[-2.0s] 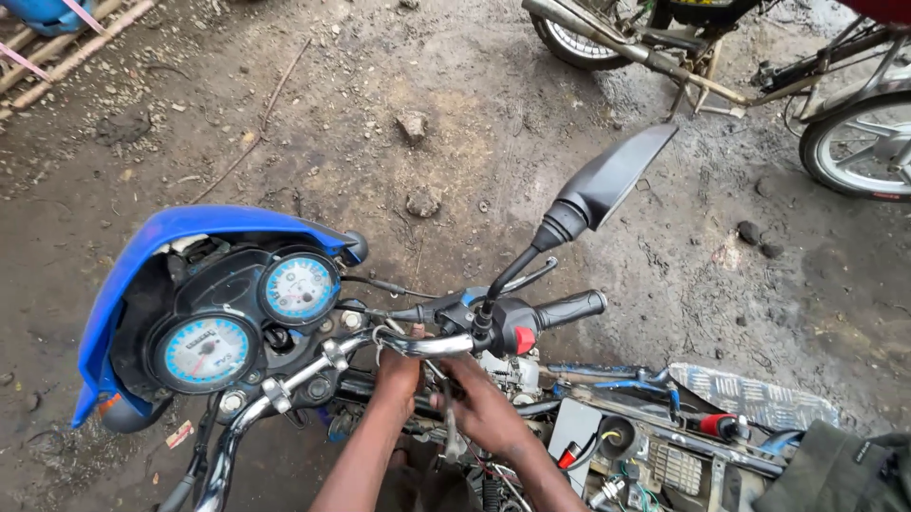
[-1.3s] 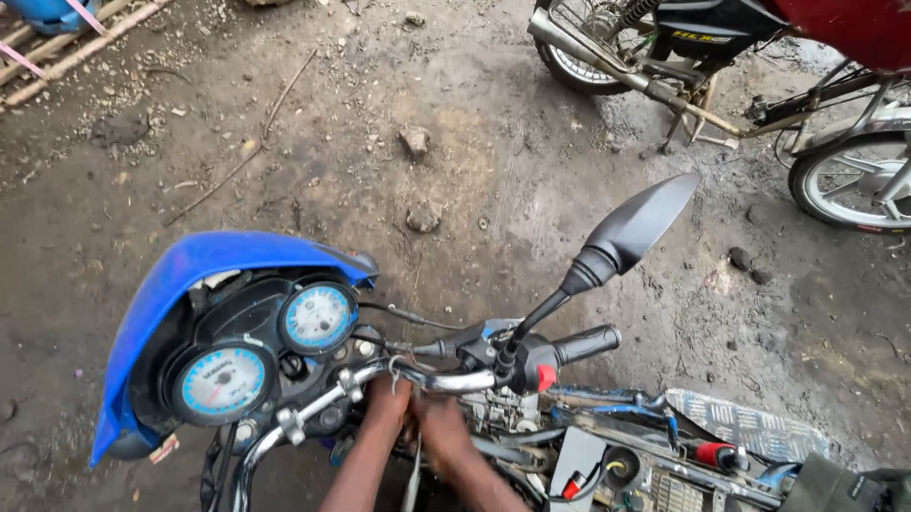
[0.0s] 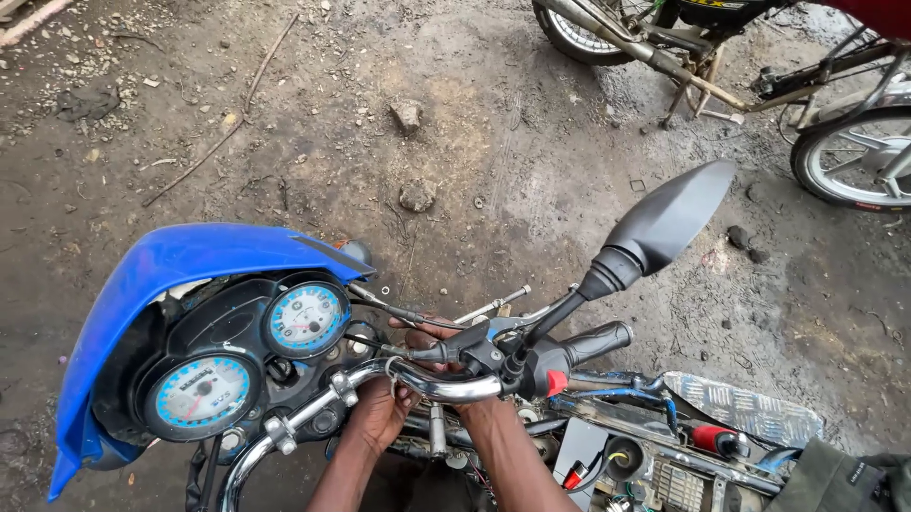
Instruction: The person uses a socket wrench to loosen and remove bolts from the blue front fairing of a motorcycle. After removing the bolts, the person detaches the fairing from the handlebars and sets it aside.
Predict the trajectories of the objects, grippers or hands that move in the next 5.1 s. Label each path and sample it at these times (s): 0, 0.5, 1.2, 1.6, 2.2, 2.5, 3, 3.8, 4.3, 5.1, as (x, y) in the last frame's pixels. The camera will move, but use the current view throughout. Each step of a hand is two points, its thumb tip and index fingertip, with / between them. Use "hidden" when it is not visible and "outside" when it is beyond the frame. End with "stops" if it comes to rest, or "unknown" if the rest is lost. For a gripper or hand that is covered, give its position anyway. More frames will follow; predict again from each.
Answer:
Y-shaped metal socket wrench: (437, 346) (442, 347) (442, 326) (438, 330) (448, 328) (447, 405) (447, 424) (339, 437) (347, 418) (343, 415)
left hand: (403, 377)/(396, 375) (401, 368)/(394, 372) (398, 383)/(393, 373) (404, 365)/(402, 354) (398, 373)/(404, 358) (426, 381)/(433, 377) (422, 399)/(444, 401) (358, 389)/(357, 361) (361, 374)/(361, 351) (359, 371)/(365, 354)
right hand: (429, 347)/(391, 319) (398, 328)/(388, 312) (401, 329)/(393, 312) (403, 327)/(393, 310) (410, 324)/(404, 314) (446, 381)/(432, 384) (475, 432)/(477, 457) (375, 302)/(372, 288) (357, 293)/(350, 262) (356, 293)/(359, 279)

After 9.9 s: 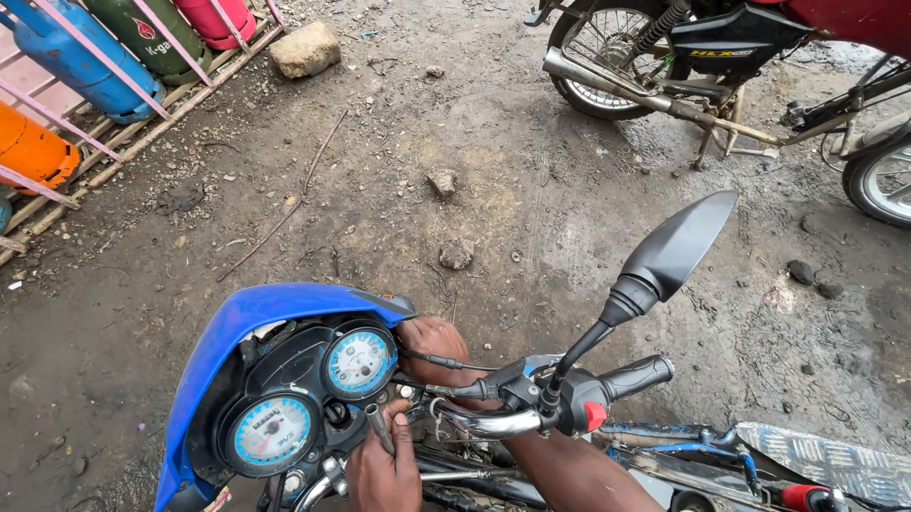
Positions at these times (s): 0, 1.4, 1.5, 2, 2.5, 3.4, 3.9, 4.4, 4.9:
right hand: (407, 346)/(407, 337) (408, 338)/(410, 336) (409, 338)/(410, 335) (394, 340)/(407, 330) (396, 340)/(403, 319) stops

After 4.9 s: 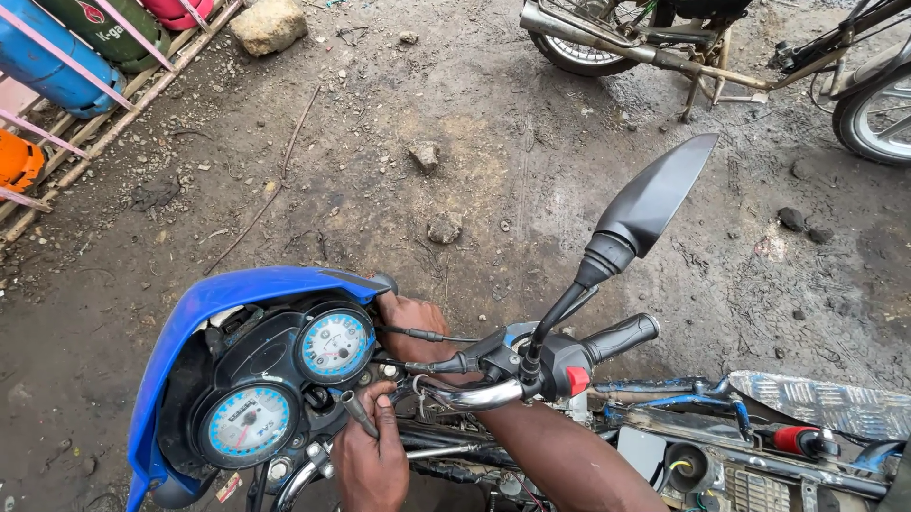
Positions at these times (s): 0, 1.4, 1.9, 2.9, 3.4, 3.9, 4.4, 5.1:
right hand: (373, 316)/(380, 299) (366, 310)/(382, 301) (376, 322)/(382, 308) (384, 324)/(383, 313) (374, 319)/(373, 303) (375, 320)/(380, 312) (374, 316)/(378, 318) (379, 326)/(371, 315)

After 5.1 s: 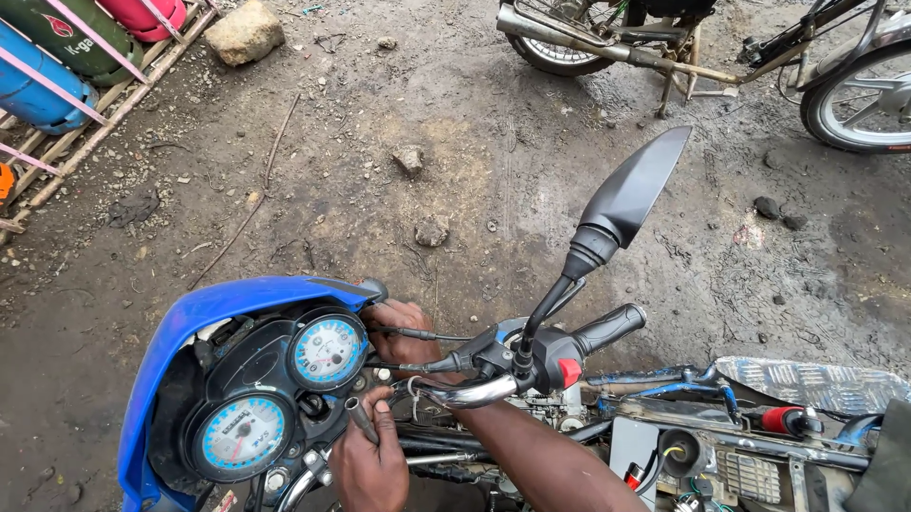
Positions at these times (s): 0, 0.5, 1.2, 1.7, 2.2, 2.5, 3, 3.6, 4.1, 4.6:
Y-shaped metal socket wrench: (372, 448) (370, 448) (372, 446) (371, 447) (374, 448) (372, 447) (377, 443) (360, 416) stops
left hand: (382, 404)/(390, 392) (382, 404)/(387, 389) (381, 404)/(391, 391) (380, 404)/(389, 390) (380, 403)/(390, 389) (381, 403)/(391, 389) (388, 396)/(394, 378) (371, 372)/(381, 356) stops
right hand: (372, 331)/(363, 321) (372, 335)/(363, 309) (370, 332)/(363, 315) (373, 335)/(369, 312) (377, 329)/(365, 308) (377, 329)/(366, 309) (376, 328)/(373, 312) (380, 328)/(380, 317) (370, 336)/(381, 328) (364, 322)/(384, 335)

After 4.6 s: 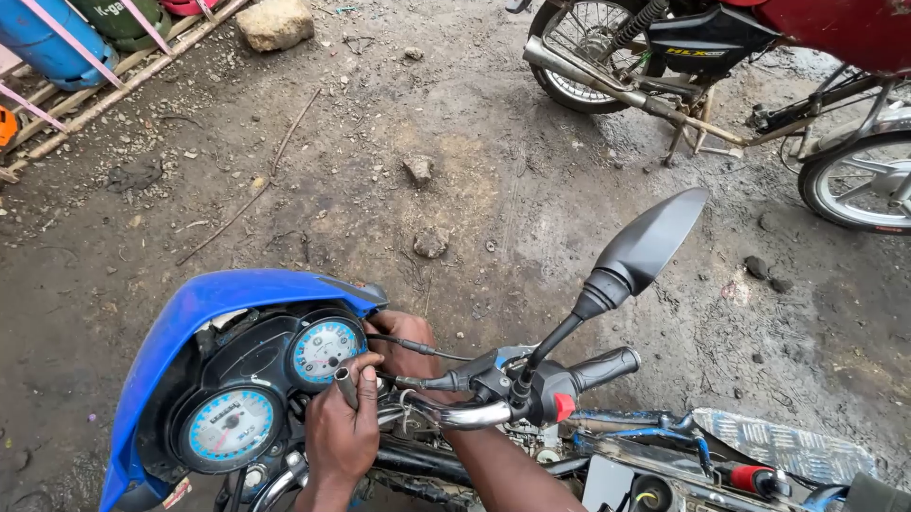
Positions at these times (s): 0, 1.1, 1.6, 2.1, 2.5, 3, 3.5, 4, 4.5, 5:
Y-shaped metal socket wrench: (346, 420) (376, 411) (337, 396) (334, 350) (357, 383) (341, 360) (329, 374) (285, 376) (313, 364) (316, 376)
left hand: (368, 375)/(380, 360) (408, 366)/(416, 355) (411, 380)/(392, 381) (390, 313)/(375, 316) (411, 351)/(416, 346) (394, 326)/(396, 325) (362, 336)/(364, 329) (333, 356)/(268, 377) (308, 340)/(297, 356) (307, 354)/(293, 371)
right hand: (365, 328)/(383, 343) (363, 323)/(377, 336) (361, 324)/(364, 331) (370, 323)/(363, 328) (376, 318)/(372, 324) (372, 320)/(372, 328) (376, 329)/(374, 336) stops

